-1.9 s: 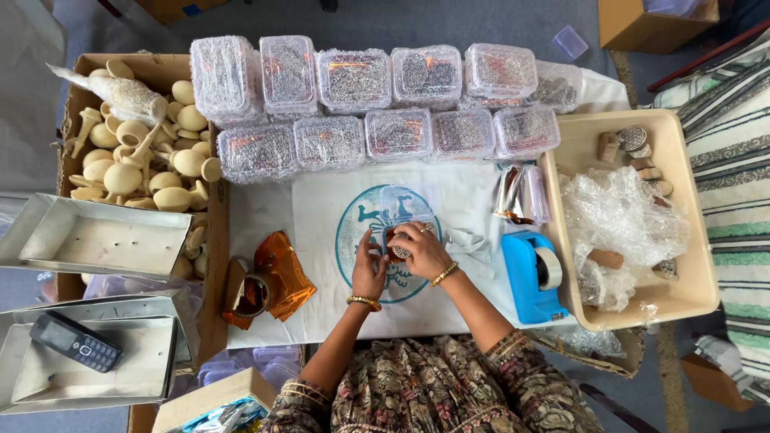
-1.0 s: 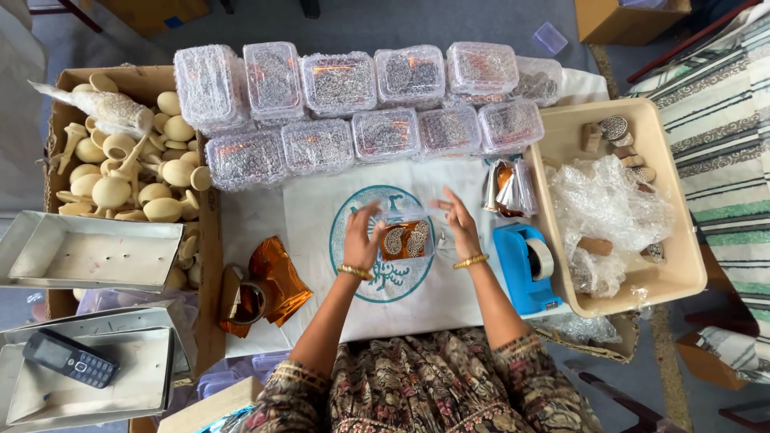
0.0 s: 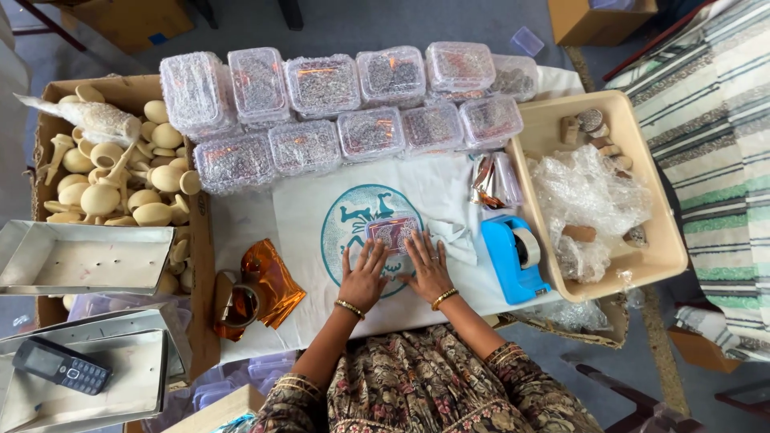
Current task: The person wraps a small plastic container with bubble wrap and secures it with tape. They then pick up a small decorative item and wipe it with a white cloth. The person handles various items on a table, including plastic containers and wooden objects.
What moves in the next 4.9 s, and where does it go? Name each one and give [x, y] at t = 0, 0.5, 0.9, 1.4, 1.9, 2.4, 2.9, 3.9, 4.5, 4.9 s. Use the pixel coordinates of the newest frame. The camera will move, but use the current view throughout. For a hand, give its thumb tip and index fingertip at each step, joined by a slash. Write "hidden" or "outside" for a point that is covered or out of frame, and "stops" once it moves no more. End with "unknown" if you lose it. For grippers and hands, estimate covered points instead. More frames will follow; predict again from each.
bubble wrap sheet: [587, 190] [587, 190] [587, 190] [595, 201] [585, 188] [567, 166] [603, 93] [412, 211] [375, 235] [364, 223]
left hand: [387, 278]/[385, 248] [389, 252]/[397, 229] [415, 245]/[409, 217] [506, 238]/[511, 215] [557, 179]/[567, 173] [560, 155]/[553, 146] [552, 85]/[556, 83] [364, 175]/[338, 158] [383, 267]/[380, 250] [369, 246]/[373, 223]
right hand: [398, 276]/[407, 237] [426, 272]/[424, 256] [565, 208]/[570, 196] [552, 222]/[555, 212] [561, 240]/[577, 217] [543, 231]/[556, 226] [539, 227]/[549, 223] [466, 208]/[467, 208] [429, 229]/[426, 229] [427, 215]/[400, 213]

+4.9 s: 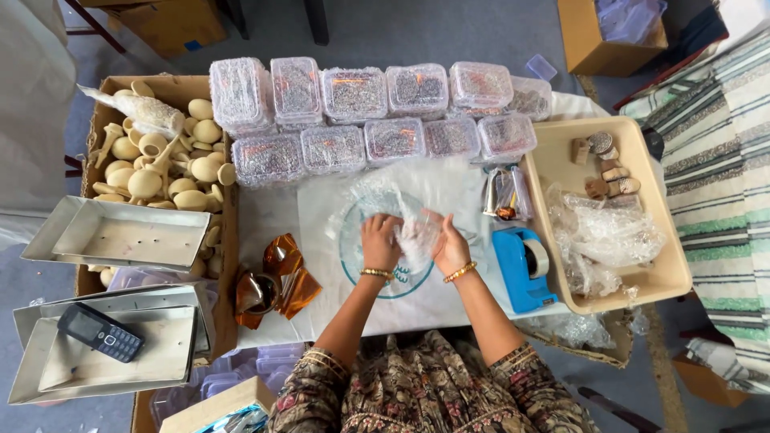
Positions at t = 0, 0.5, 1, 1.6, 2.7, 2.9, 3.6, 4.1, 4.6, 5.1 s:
small clear plastic container: [407, 239] [407, 244] [476, 272] [482, 247] [417, 260] [412, 260] stops
bubble wrap sheet: [391, 216] [369, 201] [390, 228] [406, 240] [404, 249] [412, 242] [412, 242] [412, 242] [412, 233] [415, 248]
left hand: [393, 240]/[399, 218] [386, 244]/[386, 235] [418, 271]/[421, 262] [440, 277]/[438, 243] [359, 279]/[344, 245] [347, 273]/[343, 235] [390, 274]/[382, 252] [392, 256]/[378, 251] [377, 228]/[374, 208] [379, 244]/[389, 243]
right hand: [449, 215]/[423, 212] [406, 262]/[406, 229] [470, 302]/[490, 254] [478, 280]/[492, 221] [433, 277]/[410, 241] [428, 277]/[407, 244] [412, 265]/[413, 242] [414, 241]/[419, 223] [409, 226]/[402, 195] [425, 238]/[422, 237]

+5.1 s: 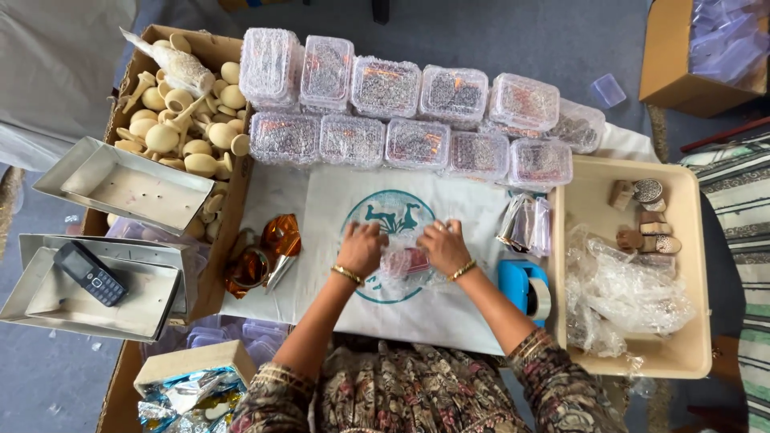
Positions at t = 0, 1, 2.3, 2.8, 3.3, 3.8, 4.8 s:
bubble wrap sheet: [403, 256] [415, 267] [413, 264] [410, 257] [417, 260] [409, 260] [404, 258]
left hand: [376, 241]/[387, 242] [402, 260]/[413, 241] [413, 302]/[399, 257] [410, 266]/[405, 260] [400, 263]/[395, 246] [379, 315]/[402, 298] [359, 262]/[318, 252]
right hand: [424, 245]/[421, 244] [420, 269]/[412, 255] [423, 266]/[420, 262] [409, 251]/[414, 245] [418, 272]/[408, 265] [404, 265]/[393, 254] [386, 263]/[393, 256]

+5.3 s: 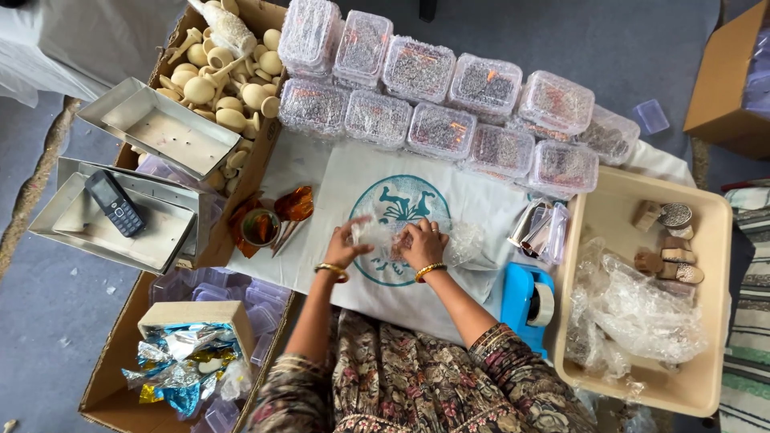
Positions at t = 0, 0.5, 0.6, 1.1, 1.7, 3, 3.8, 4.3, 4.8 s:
small clear plastic container: [403, 242] [402, 240] [403, 240] [400, 238] [402, 237] [419, 247] stops
bubble wrap sheet: [409, 241] [406, 240] [408, 240] [405, 241] [407, 240] [422, 245] [432, 249] stops
left hand: [372, 246]/[356, 213] [358, 260]/[370, 233] [360, 262]/[379, 234] [371, 271]/[375, 246] [355, 242]/[346, 243] [411, 248]/[419, 234] [427, 266]/[425, 232] [428, 270]/[423, 232] [428, 272]/[422, 232]
right hand: [402, 247]/[404, 240] [396, 245]/[403, 235] [396, 243]/[403, 232] [399, 243]/[391, 242] [390, 238]/[398, 237] [434, 230]/[433, 203] [448, 252]/[447, 237] [468, 238]/[469, 230] [464, 261]/[466, 253]

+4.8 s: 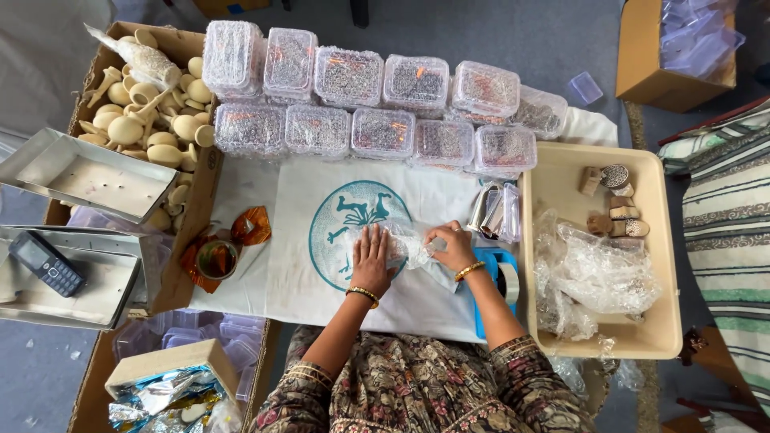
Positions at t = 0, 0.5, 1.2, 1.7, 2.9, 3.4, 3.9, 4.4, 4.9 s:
left hand: [396, 268]/[382, 230] [396, 267]/[383, 229] [397, 269]/[383, 229] [406, 272]/[397, 232] stops
right hand: [429, 251]/[429, 242] [436, 228]/[446, 233] [428, 225]/[433, 225] [435, 224]/[436, 211] [423, 227]/[434, 220] [422, 218]/[435, 205] [426, 225]/[422, 210] [435, 218]/[427, 210] [423, 215]/[431, 213]

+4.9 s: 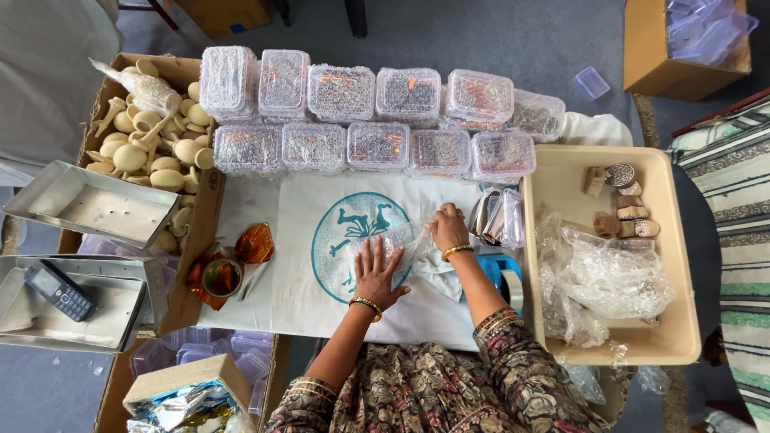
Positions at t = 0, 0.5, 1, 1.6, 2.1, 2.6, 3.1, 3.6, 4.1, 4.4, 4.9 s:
bubble wrap sheet: [396, 250] [393, 246] [381, 252] [375, 251] [379, 250] [375, 249] [379, 245] [379, 251] [383, 249] [385, 249] [390, 249]
left hand: [410, 290]/[401, 247] [407, 293]/[404, 249] [386, 273]/[382, 242] [376, 269]/[364, 231] [361, 250]/[358, 237] [377, 289]/[373, 259] [388, 294]/[384, 253] [367, 267]/[370, 247] [379, 272]/[384, 247] [371, 266]/[374, 253] [377, 260]/[378, 242]
right hand: [426, 225]/[434, 224] [426, 224]/[438, 218] [389, 238]/[398, 233] [385, 263]/[382, 243] [392, 271]/[376, 247] [384, 248]/[385, 237] [393, 238]/[396, 236] [387, 251]/[382, 239] [405, 257]/[393, 235] [389, 289]/[379, 244] [393, 293]/[382, 259]

